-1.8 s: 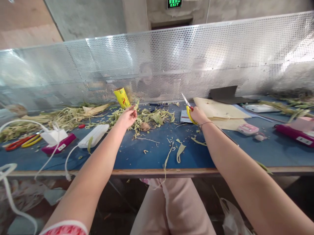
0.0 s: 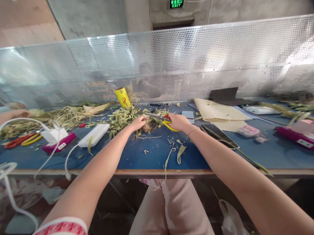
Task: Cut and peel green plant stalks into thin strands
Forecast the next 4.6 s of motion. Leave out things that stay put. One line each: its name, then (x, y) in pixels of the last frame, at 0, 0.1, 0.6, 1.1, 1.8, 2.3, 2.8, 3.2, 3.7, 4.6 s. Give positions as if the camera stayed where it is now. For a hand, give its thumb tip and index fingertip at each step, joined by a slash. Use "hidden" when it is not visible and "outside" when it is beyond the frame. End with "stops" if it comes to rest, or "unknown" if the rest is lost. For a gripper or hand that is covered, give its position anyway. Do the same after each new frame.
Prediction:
small clump of husk shreds: hidden hidden hidden (151, 123) (145, 114) (142, 113) (141, 112) (142, 113) (135, 110) hidden
left hand: (144, 123)/(148, 120) (144, 123)/(148, 121) (145, 123)/(150, 124) (153, 126)/(154, 124) (148, 115)/(144, 117) (146, 110)/(145, 113) (135, 105)/(144, 109) (137, 106)/(144, 110) (137, 109)/(138, 110) (134, 119)/(139, 116)
right hand: (166, 122)/(169, 119) (165, 124)/(168, 121) (165, 127)/(168, 123) (163, 124)/(168, 122) (162, 126)/(167, 123) (163, 126)/(167, 123) (163, 126)/(167, 123) (163, 126)/(167, 123) (163, 127)/(168, 126) (169, 125)/(170, 120)

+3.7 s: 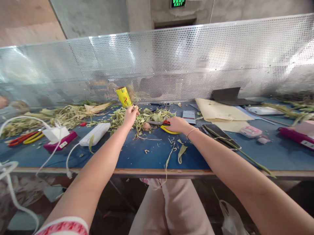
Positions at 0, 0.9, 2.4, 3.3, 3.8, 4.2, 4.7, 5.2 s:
long green corn husk: hidden hidden (116, 97) (149, 109) (153, 109) (154, 118) (158, 125) (158, 126)
left hand: (138, 108)/(139, 110) (135, 118)/(140, 116) (114, 101)/(114, 94) (146, 108)/(143, 106) (148, 108)/(146, 105) (151, 107)/(148, 110) (162, 121)/(158, 119) (157, 120)/(155, 121)
right hand: (164, 127)/(168, 125) (170, 125)/(171, 120) (169, 115)/(167, 118) (157, 116)/(156, 113) (161, 111)/(161, 116) (156, 121)/(155, 120) (158, 127)/(163, 126) (160, 127)/(159, 125)

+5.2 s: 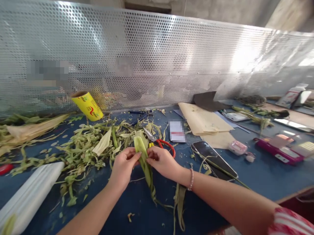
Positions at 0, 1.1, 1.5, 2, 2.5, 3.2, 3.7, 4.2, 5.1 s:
long green corn husk: (145, 162) (138, 159) (132, 156) (134, 161) (135, 160) (147, 170) (151, 170) (150, 173) (142, 164)
curled husk scrap and thin strand: (179, 204) (179, 204) (186, 213) (196, 214) (157, 97) hidden hidden hidden hidden
left hand: (144, 154)/(140, 153) (140, 149)/(136, 146) (130, 146)/(128, 144) (133, 148)/(131, 147) (136, 148)/(132, 150) (149, 161)/(147, 156) (147, 157)/(145, 156) (153, 166)/(146, 163) (138, 153)/(135, 152)
right hand: (147, 161)/(146, 160) (195, 180)/(201, 160) (189, 196)/(184, 185) (193, 186)/(182, 185) (142, 116)/(144, 105) (145, 160)/(152, 159) (148, 154)/(151, 156) (141, 168)/(147, 163) (157, 141)/(155, 142)

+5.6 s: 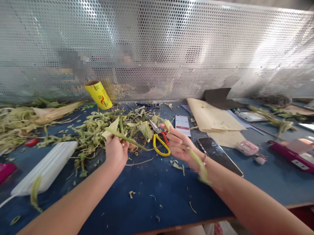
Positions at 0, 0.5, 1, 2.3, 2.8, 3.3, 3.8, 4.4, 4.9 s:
long green corn husk: (125, 138) (141, 152) (154, 160) (154, 162) (154, 161) (147, 164) (146, 160) (142, 158) (141, 142)
narrow green husk strip: (196, 159) (151, 144) hidden hidden hidden hidden (152, 151) stops
left hand: (125, 137)/(120, 136) (140, 137)/(134, 133) (154, 148)/(148, 140) (150, 141)/(148, 151) (151, 140)/(152, 142) (147, 139)/(145, 142) (147, 138)/(146, 146) (143, 136)/(139, 147) (140, 136)/(141, 141)
right hand: (170, 127)/(163, 127) (154, 145)/(152, 136) (152, 144)/(153, 138) (154, 138)/(157, 143) (157, 136)/(160, 142) (152, 141)/(155, 144) (154, 139)/(156, 144) (158, 143)/(162, 146) (170, 145)/(168, 142)

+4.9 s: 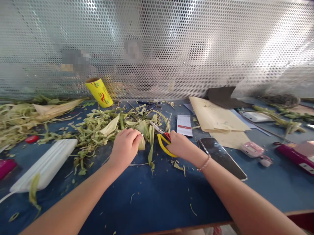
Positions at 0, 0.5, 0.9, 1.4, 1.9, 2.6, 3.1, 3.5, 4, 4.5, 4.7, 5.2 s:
red and yellow scissors: (164, 137) (168, 140) (169, 145) stops
long green corn husk: (141, 142) (135, 139) (136, 140) stops
left hand: (140, 135)/(141, 140) (131, 134)/(136, 134) (131, 135)/(136, 136) (133, 135)/(138, 137) (133, 136)/(139, 137) (133, 137)/(139, 138) (134, 137)/(139, 138) (132, 137)/(138, 137) stops
right hand: (170, 145)/(169, 141) (166, 150)/(173, 143) (166, 153)/(173, 148) (166, 150)/(171, 147) (166, 150)/(171, 147) (166, 150)/(171, 148) (167, 149)/(173, 149) (167, 149)/(173, 149) (169, 151)/(175, 149) (168, 152)/(175, 149) stops

